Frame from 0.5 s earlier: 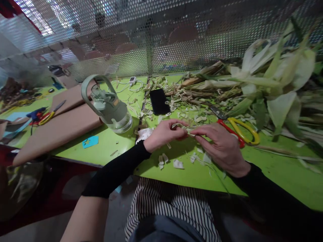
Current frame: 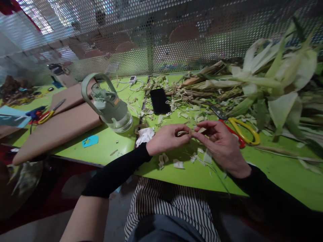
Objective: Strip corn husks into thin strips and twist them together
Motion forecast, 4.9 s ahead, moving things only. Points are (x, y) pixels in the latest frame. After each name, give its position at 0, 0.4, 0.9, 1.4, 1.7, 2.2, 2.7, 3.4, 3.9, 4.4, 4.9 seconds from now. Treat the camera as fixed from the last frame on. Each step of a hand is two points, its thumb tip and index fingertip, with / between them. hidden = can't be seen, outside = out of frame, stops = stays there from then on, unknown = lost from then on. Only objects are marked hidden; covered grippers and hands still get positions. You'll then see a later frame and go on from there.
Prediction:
left hand: (190, 137)/(191, 136) (188, 140)/(190, 135) (190, 138)/(188, 137) (191, 137)/(187, 135) (198, 135)/(186, 133) (190, 135)/(185, 132) (191, 137)/(189, 129) (193, 137)/(190, 131) (195, 134)/(188, 130) (196, 139)/(191, 126) (194, 136)/(189, 127)
right hand: (192, 132)/(193, 125) (191, 138)/(188, 137) (190, 135)/(190, 129) (192, 132)/(193, 133) (193, 132)/(191, 129) (190, 132)/(191, 133) (193, 135)/(189, 135) (195, 135)/(196, 139) (192, 136)/(191, 139) (197, 136)/(197, 140) (197, 136)/(195, 139)

